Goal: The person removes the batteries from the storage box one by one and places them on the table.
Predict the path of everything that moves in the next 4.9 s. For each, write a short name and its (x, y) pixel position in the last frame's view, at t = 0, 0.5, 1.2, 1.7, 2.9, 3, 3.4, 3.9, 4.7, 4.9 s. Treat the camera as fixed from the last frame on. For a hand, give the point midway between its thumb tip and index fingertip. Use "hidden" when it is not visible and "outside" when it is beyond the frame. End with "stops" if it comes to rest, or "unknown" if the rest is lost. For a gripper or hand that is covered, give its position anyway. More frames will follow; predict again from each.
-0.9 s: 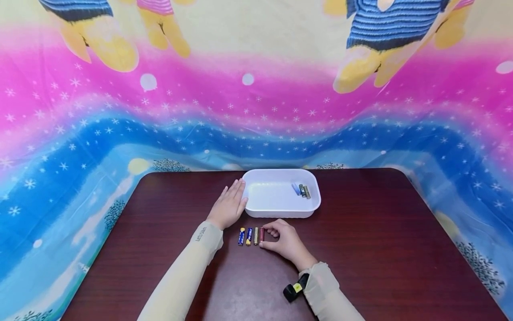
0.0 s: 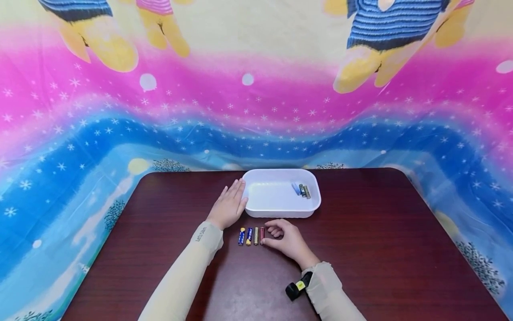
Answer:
right hand: (265, 235) (270, 229) (273, 219) (284, 204) (297, 181) (297, 181) (298, 180) (298, 184) (301, 191) (299, 192)

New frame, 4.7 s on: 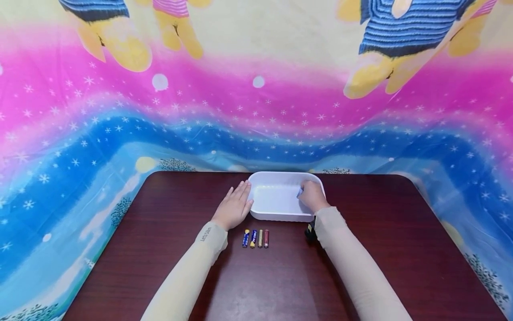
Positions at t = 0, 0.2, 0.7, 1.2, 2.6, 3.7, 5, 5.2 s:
light blue battery: (300, 193) (300, 192) (301, 191) (299, 190) (294, 188) (292, 191) (287, 202) (286, 205)
right hand: (307, 195) (305, 196) (303, 196) (301, 197) (296, 189) (295, 192) (291, 204) (289, 207)

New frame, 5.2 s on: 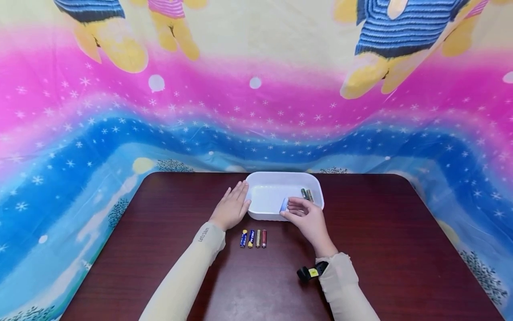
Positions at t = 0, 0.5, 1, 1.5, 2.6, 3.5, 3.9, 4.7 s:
light blue battery: (284, 205) (280, 213) (278, 223) (273, 229) (273, 235) stops
right hand: (287, 207) (283, 216) (279, 225) (276, 231) (275, 237) stops

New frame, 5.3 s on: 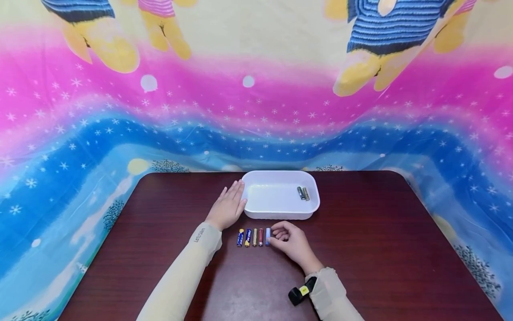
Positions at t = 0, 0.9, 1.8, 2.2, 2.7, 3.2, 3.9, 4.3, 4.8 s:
right hand: (272, 236) (281, 226) (312, 205) (313, 191) (306, 183) (305, 186) (300, 189) stops

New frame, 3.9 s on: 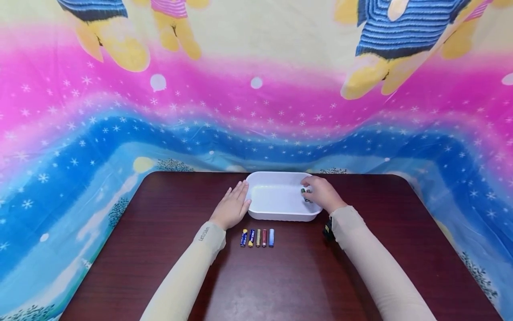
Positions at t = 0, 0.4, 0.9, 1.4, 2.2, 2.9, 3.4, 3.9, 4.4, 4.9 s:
dark green battery: (305, 194) (305, 194) (304, 195) (302, 195) (301, 196) (299, 196) (297, 195) (295, 192) stops
right hand: (304, 190) (304, 192) (305, 193) (306, 195) (301, 201) (302, 204) (300, 203) (296, 198) stops

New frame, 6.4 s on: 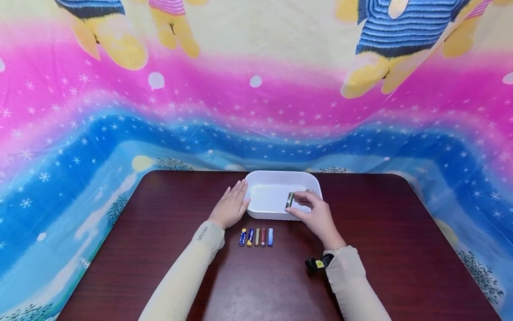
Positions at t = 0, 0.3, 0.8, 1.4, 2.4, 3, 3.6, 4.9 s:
dark green battery: (289, 201) (289, 205) (286, 214) (280, 226) (280, 231) (279, 236) stops
right hand: (292, 203) (292, 207) (290, 217) (283, 228) (283, 234) (280, 239) stops

